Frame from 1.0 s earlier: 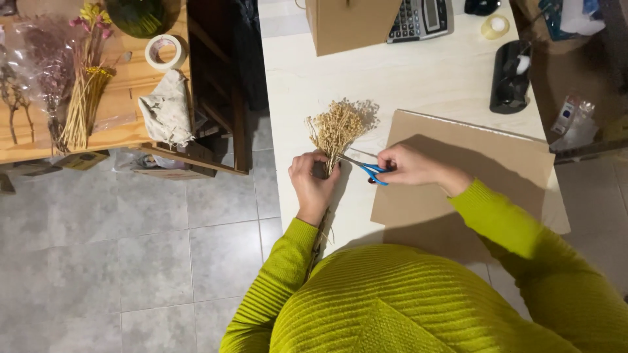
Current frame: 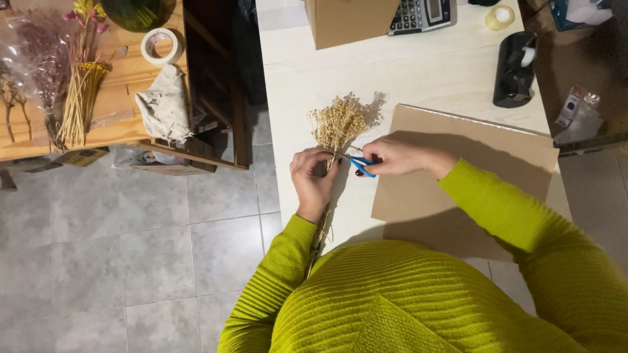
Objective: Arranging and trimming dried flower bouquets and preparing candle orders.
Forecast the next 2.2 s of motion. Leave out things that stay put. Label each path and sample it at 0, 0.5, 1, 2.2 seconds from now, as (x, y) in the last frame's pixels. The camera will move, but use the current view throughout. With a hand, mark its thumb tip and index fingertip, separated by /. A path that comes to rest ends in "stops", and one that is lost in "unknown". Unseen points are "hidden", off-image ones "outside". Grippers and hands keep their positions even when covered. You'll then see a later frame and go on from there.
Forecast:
blue-handled scissors: (357, 162) (380, 167) (378, 185) (378, 184)
small beige dried flower sprig: hidden hidden (371, 114) (409, 77)
right hand: (365, 173)/(377, 166) (385, 183)/(389, 181) (368, 156)/(370, 147) (395, 194)/(395, 181)

